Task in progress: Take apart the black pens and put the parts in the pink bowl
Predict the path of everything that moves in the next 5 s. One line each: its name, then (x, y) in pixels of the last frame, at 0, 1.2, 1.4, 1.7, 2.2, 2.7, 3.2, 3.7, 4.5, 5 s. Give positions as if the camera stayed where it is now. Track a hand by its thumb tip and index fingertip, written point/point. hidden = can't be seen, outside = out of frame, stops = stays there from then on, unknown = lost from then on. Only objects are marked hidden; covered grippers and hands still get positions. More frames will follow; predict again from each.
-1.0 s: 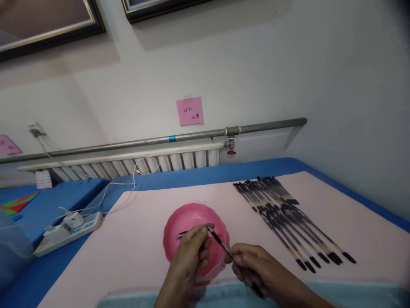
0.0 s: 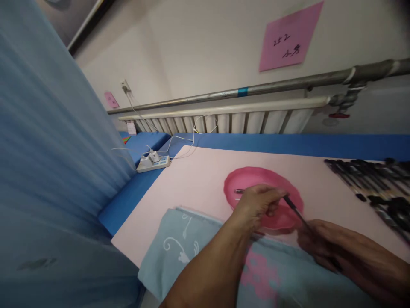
black pen with clear barrel: (309, 229) (309, 222) (306, 221) (308, 224) (307, 228) (315, 221) (315, 218) (323, 217) (320, 211) (309, 214)
black ink refill: hidden hidden hidden (275, 189) (262, 186) (307, 215) (304, 206) (316, 204) (263, 188) (272, 191)
black rubber pen grip: (290, 203) (281, 198) (279, 199) (278, 204) (284, 213) (292, 205) (295, 202) (304, 198) (303, 194) (290, 198)
left hand: (289, 190)/(286, 194) (285, 186)/(278, 192) (278, 182)/(266, 193) (261, 175)/(252, 185) (246, 168)/(240, 176) (281, 181)/(275, 188) (245, 182)/(246, 178) (259, 199)/(259, 203) (259, 197)/(254, 201) (304, 197)/(302, 204)
right hand: (309, 220)/(314, 244) (312, 227)/(316, 233) (310, 229)/(316, 231) (312, 228)/(320, 234) (320, 241)/(318, 237) (305, 228)/(305, 235) (303, 226)/(315, 237) (310, 221)/(324, 233) (316, 209)/(322, 227) (314, 216)/(314, 235)

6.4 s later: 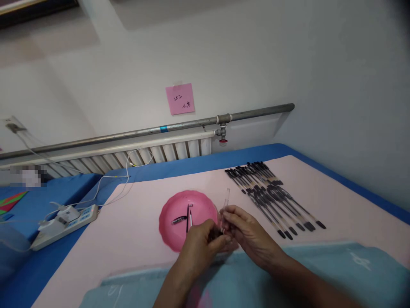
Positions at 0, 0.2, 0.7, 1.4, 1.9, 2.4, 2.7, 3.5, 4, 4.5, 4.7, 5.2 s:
black pen with clear barrel: (225, 211) (225, 214) (228, 212) (229, 212) (223, 210) (212, 211) hidden hidden hidden hidden hidden hidden
black pen with clear barrel: hidden hidden hidden hidden hidden hidden hidden (259, 212) (224, 245) (232, 240) (229, 243) (228, 249)
black pen cap: hidden hidden hidden hidden hidden hidden hidden (246, 201) (195, 211) (179, 216) (173, 217) (173, 217)
left hand: (227, 234)/(221, 240) (223, 232)/(218, 241) (226, 228)/(222, 238) (219, 217)/(226, 236) (196, 212)/(195, 223) (182, 219)/(182, 217) (182, 215)/(182, 217) (192, 218)/(193, 218) (194, 206)/(197, 213) (186, 209)/(187, 208) (204, 211)/(210, 210) (207, 214)/(211, 215)
right hand: (224, 212)/(224, 215) (224, 213)/(226, 220) (229, 210)/(227, 212) (230, 209)/(227, 209) (221, 208)/(221, 208) (215, 213)/(218, 218) (259, 201)/(259, 205) (272, 218)/(271, 224) (239, 258)/(235, 260) (234, 243)/(233, 247) (235, 244)/(230, 249) (226, 255)/(229, 253)

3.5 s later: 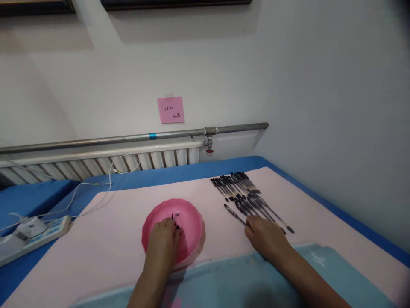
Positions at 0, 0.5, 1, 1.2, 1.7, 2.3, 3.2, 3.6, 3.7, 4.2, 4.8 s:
black pen with clear barrel: (240, 219) (207, 252) (214, 247) (212, 250) (210, 256) (211, 255) (207, 255) (212, 254) (212, 252) (211, 252) (213, 245)
black pen cap: (229, 209) (181, 219) (164, 225) (159, 226) stops
left hand: (177, 227)/(178, 227) (180, 214)/(182, 222) (172, 218)/(173, 217) (189, 219)/(195, 217) (192, 222)/(195, 223) (193, 221)/(196, 223) (183, 215)/(179, 227) (165, 217)/(169, 218) (164, 219)/(166, 214) (199, 225)/(199, 231) (177, 220)/(172, 230)
right hand: (250, 224)/(250, 231) (220, 265)/(217, 267) (217, 249)/(215, 254) (217, 251)/(212, 256) (209, 262)/(212, 260) (208, 248)/(210, 258) (207, 260)/(215, 261) (209, 252)/(216, 259) (209, 251)/(216, 259) (207, 248)/(213, 262) (213, 244)/(217, 257)

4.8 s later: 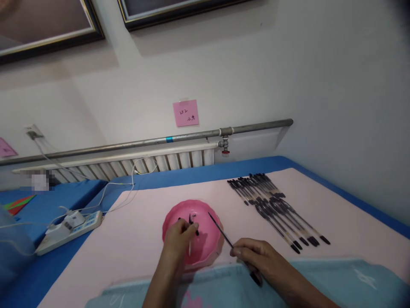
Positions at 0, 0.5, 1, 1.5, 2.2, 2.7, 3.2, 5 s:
black pen with clear barrel: (233, 248) (241, 232) (244, 234) (246, 231) (238, 242) (229, 266) (210, 223) hidden
left hand: (195, 221)/(190, 230) (240, 261)/(235, 262) (244, 253)/(237, 263) (241, 247)/(242, 266) (222, 230)/(225, 237) (189, 212)/(193, 220) (178, 209)/(180, 216) unknown
right hand: (233, 248)/(238, 261) (238, 236)/(241, 241) (243, 231)/(245, 238) (244, 231)/(243, 234) (240, 245)/(236, 247) (239, 275)/(230, 277) (212, 230)/(210, 226) (277, 229)/(272, 229)

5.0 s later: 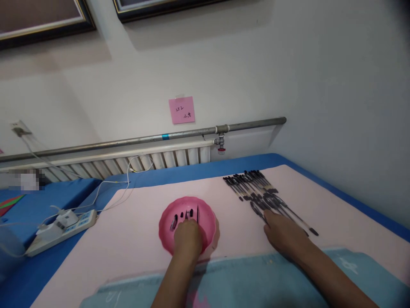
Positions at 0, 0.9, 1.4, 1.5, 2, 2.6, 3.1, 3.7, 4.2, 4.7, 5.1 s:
black pen with clear barrel: (264, 217) (233, 239) (263, 217) (271, 220) (271, 220) (271, 220) (267, 220) (234, 252) (230, 250) (230, 256) (226, 250)
black pen cap: (255, 208) (215, 213) (248, 205) (255, 206) (255, 206) (255, 206) (253, 207) (172, 211) hidden hidden hidden
right hand: (271, 223)/(266, 223) (237, 233)/(231, 233) (265, 217)/(257, 212) (262, 211)/(255, 198) (270, 205)/(284, 178) (273, 200)/(285, 177) (271, 225)/(265, 228) (238, 256)/(234, 257) (234, 249)/(226, 258) (228, 258)/(232, 258) (226, 250)/(230, 256)

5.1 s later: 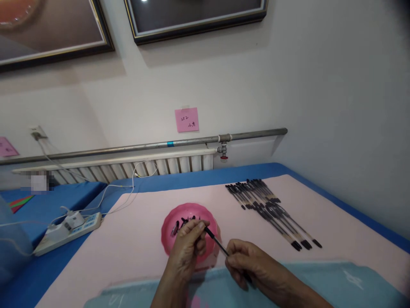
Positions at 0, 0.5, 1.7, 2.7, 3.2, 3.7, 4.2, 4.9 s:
black pen with clear barrel: (227, 254) (227, 255) (227, 253) (231, 248) (230, 256) (234, 254) (237, 232) (240, 235)
black ink refill: hidden hidden hidden hidden (214, 237) (171, 225) hidden hidden
left hand: (204, 222)/(207, 223) (205, 223)/(208, 224) (210, 227)/(211, 231) (195, 227)/(195, 224) (210, 225)/(212, 229) (161, 211)/(163, 215) (213, 232)/(211, 235) (234, 243)/(236, 260)
right hand: (227, 256)/(231, 263) (225, 245)/(228, 259) (225, 249)/(229, 258) (227, 245)/(232, 256) (225, 251)/(228, 262) (230, 247)/(232, 256) (235, 229)/(234, 233) (239, 229)/(241, 235)

